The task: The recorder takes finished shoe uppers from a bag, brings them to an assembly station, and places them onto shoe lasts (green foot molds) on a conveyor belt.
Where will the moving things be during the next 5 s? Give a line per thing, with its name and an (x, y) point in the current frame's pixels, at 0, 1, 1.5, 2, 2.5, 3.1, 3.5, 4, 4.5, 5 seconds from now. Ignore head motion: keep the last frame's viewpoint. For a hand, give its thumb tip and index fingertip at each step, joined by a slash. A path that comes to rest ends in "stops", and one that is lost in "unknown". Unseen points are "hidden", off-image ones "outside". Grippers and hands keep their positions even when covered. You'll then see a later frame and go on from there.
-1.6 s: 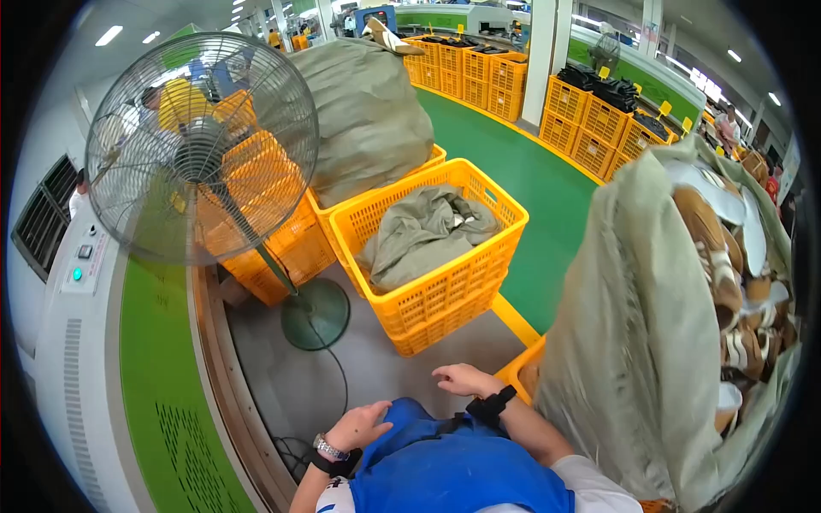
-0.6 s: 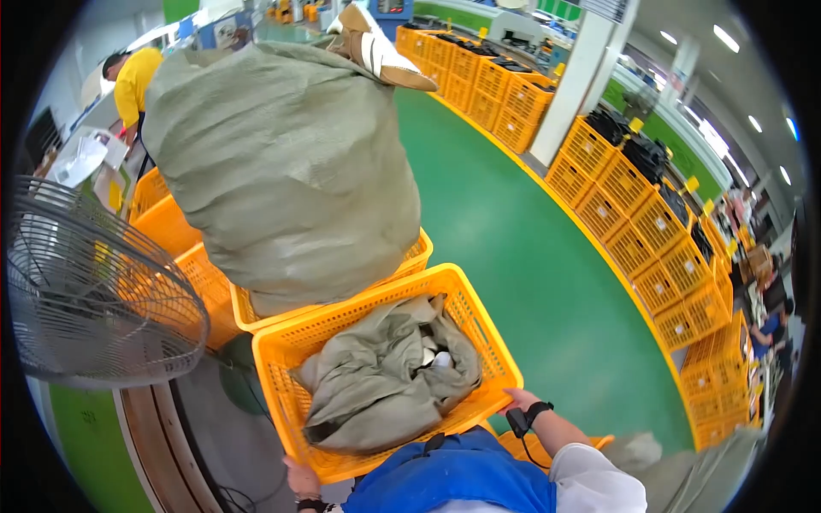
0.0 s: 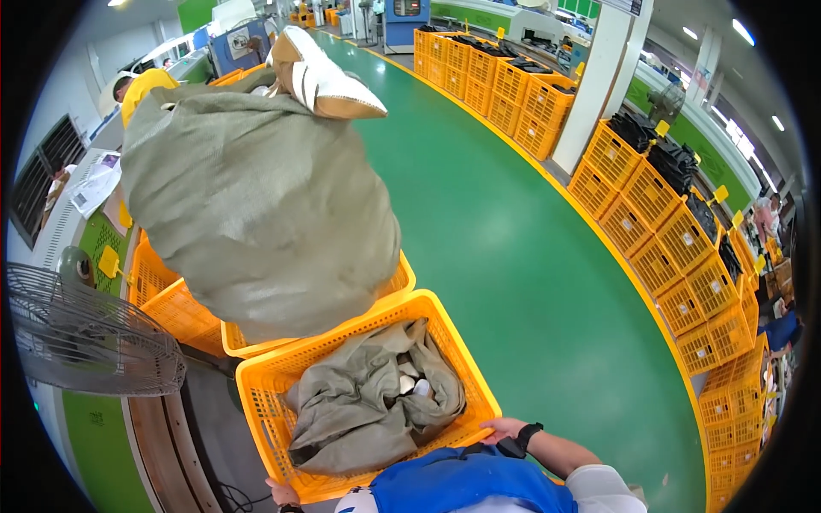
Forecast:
yellow plastic crate holding a crumpled sack: (368, 398) (356, 287) stops
large gray-green sack of shoe uppers: (263, 212) (263, 212) (270, 180) (260, 127) (252, 115) (199, 196) (212, 238) (241, 187) (261, 157) (247, 174)
tan and white shoe upper: (321, 80) (321, 80) (304, 33) (224, 109) (210, 117) stops
left hand: (284, 484)/(269, 480) (329, 190)/(313, 152) (210, 149)/(203, 148) (219, 98)/(212, 91) (139, 128)/(114, 118) (100, 181)/(77, 165) (181, 294)/(167, 300) (215, 246)/(193, 247) (235, 232)/(200, 198) (273, 245)/(253, 239)
right hand: (479, 425)/(475, 429) (435, 175)/(419, 131) (325, 33)/(311, 29) (273, 98)/(244, 104) (320, 73)/(313, 83) (122, 137)/(104, 127) (115, 168)/(119, 185) (152, 122)/(143, 128) (315, 73)/(306, 71) (354, 123)/(346, 123)

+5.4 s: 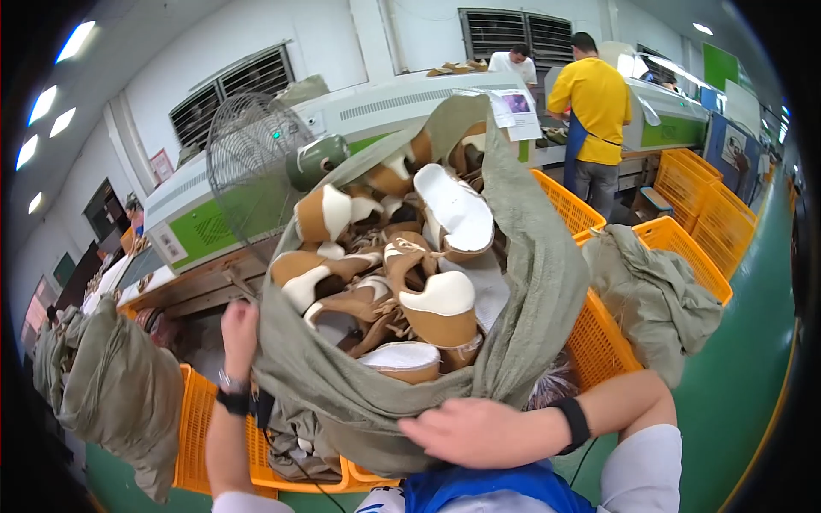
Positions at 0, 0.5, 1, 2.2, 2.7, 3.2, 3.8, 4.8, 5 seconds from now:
large gray-green sack of shoe uppers: (417, 301) (417, 306) (409, 285) stops
bunch of tan and white shoe uppers: hidden hidden (360, 217) (385, 235) (374, 243) (382, 231) (384, 234) (415, 225) (421, 227)
left hand: (266, 307)/(261, 312) (283, 335)/(280, 321) (299, 203)/(307, 214) (386, 199)/(385, 195) (315, 200)/(290, 175) (355, 175)/(370, 158) (322, 204)/(295, 225) (321, 233)/(303, 237) (327, 223)/(319, 241)
right hand: (442, 442)/(419, 422) (488, 200)/(475, 198) (431, 132)/(429, 142) (397, 176)/(389, 183) (409, 208)/(395, 193) (424, 215)/(410, 197) (497, 160)/(499, 179) (467, 197)/(472, 217) (468, 204)/(482, 206)

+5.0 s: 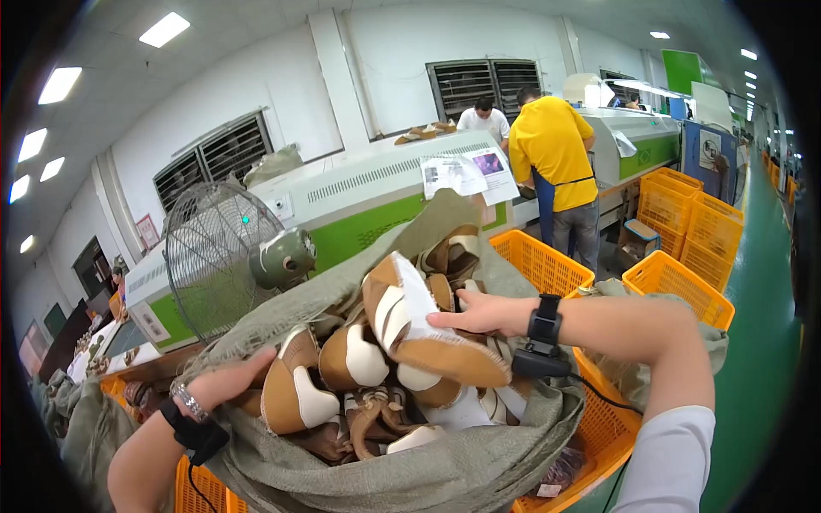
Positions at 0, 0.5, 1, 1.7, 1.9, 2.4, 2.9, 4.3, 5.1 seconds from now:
bunch of tan and white shoe uppers: (378, 344) (365, 355) (364, 376) (399, 379) (392, 373) (351, 245) (207, 415) hidden outside
left hand: (275, 352)/(275, 361) (256, 346)/(279, 373) (284, 399)/(303, 405) unknown
right hand: (425, 323)/(446, 307) (429, 329)/(424, 354) (436, 364)/(428, 354) (461, 412)/(415, 383) (504, 430)/(433, 411) (677, 419)/outside unknown

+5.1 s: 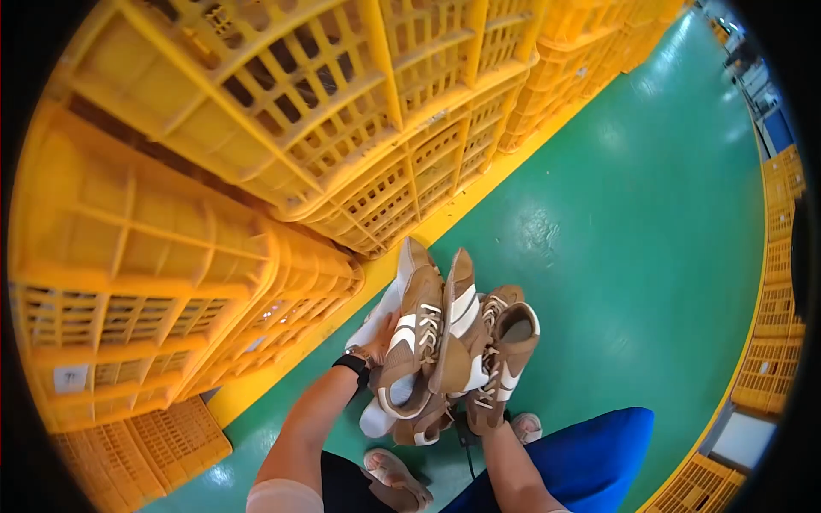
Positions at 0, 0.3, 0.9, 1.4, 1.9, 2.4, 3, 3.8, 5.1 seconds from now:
bunch of tan and white shoe uppers: (455, 346) (388, 330) (406, 319) (429, 327) (563, 425) hidden outside hidden hidden
tan and white shoe upper: (391, 298) (370, 249) hidden hidden hidden hidden hidden (307, 392) hidden
left hand: (416, 329)/(405, 302) (382, 317)/(385, 297) (351, 315)/(362, 302) (397, 335)/(408, 321) (469, 480)/(494, 430) unknown
right hand: (514, 377)/(513, 356) (503, 360)/(508, 342) (520, 361)/(526, 346) (471, 291)/(493, 280) (743, 425)/(759, 364) unknown

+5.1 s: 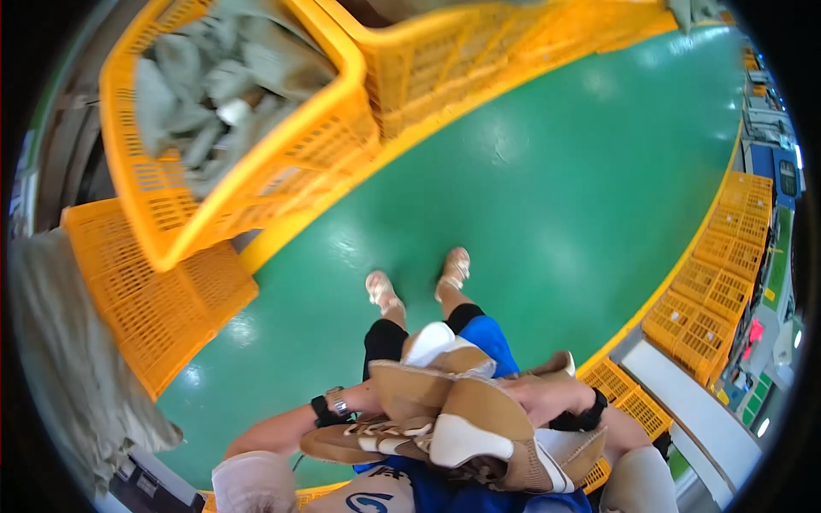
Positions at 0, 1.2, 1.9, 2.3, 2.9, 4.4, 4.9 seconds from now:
bunch of tan and white shoe uppers: (455, 417) (174, 188) (101, 69) (49, 134) (32, 222) (37, 314) (42, 335)
left hand: (438, 388)/(455, 379) (133, 171)/(153, 149) (79, 94)/(86, 77) (48, 153)/(50, 148) (41, 243)/(40, 245) (40, 323)/(38, 318) (50, 348)/(48, 343)

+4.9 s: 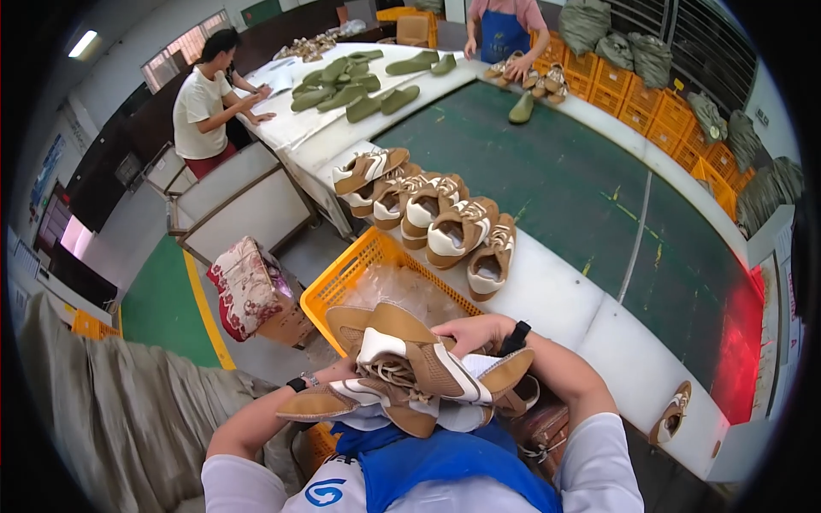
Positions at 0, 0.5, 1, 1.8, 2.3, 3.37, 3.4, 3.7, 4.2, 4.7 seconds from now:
bunch of tan and white shoe uppers: (410, 374) (400, 315) (412, 313) stops
tan and white shoe upper: hidden hidden (361, 287) (361, 287) (368, 295) (344, 250) (345, 251) (352, 249) (354, 250) hidden
tan and white shoe upper: hidden hidden hidden hidden hidden (381, 306) (381, 305) (378, 304) (329, 289) (325, 271)
left hand: (362, 372)/(369, 350) (362, 310)/(364, 304) (335, 335)/(344, 325) (305, 263)/(313, 262) (319, 277)/(329, 276) (335, 240)/(338, 249) (334, 240)/(338, 248) (340, 241)/(344, 248) (341, 248)/(355, 253) (320, 251)/(347, 262)
right hand: (445, 367)/(419, 352) (425, 341)/(432, 329) (376, 350)/(390, 339) (399, 366)/(398, 373) (368, 326)/(373, 325) (368, 334)/(373, 334) (368, 334)/(373, 334) (375, 322)/(377, 333) (337, 315)/(350, 325) (346, 285)/(360, 291)

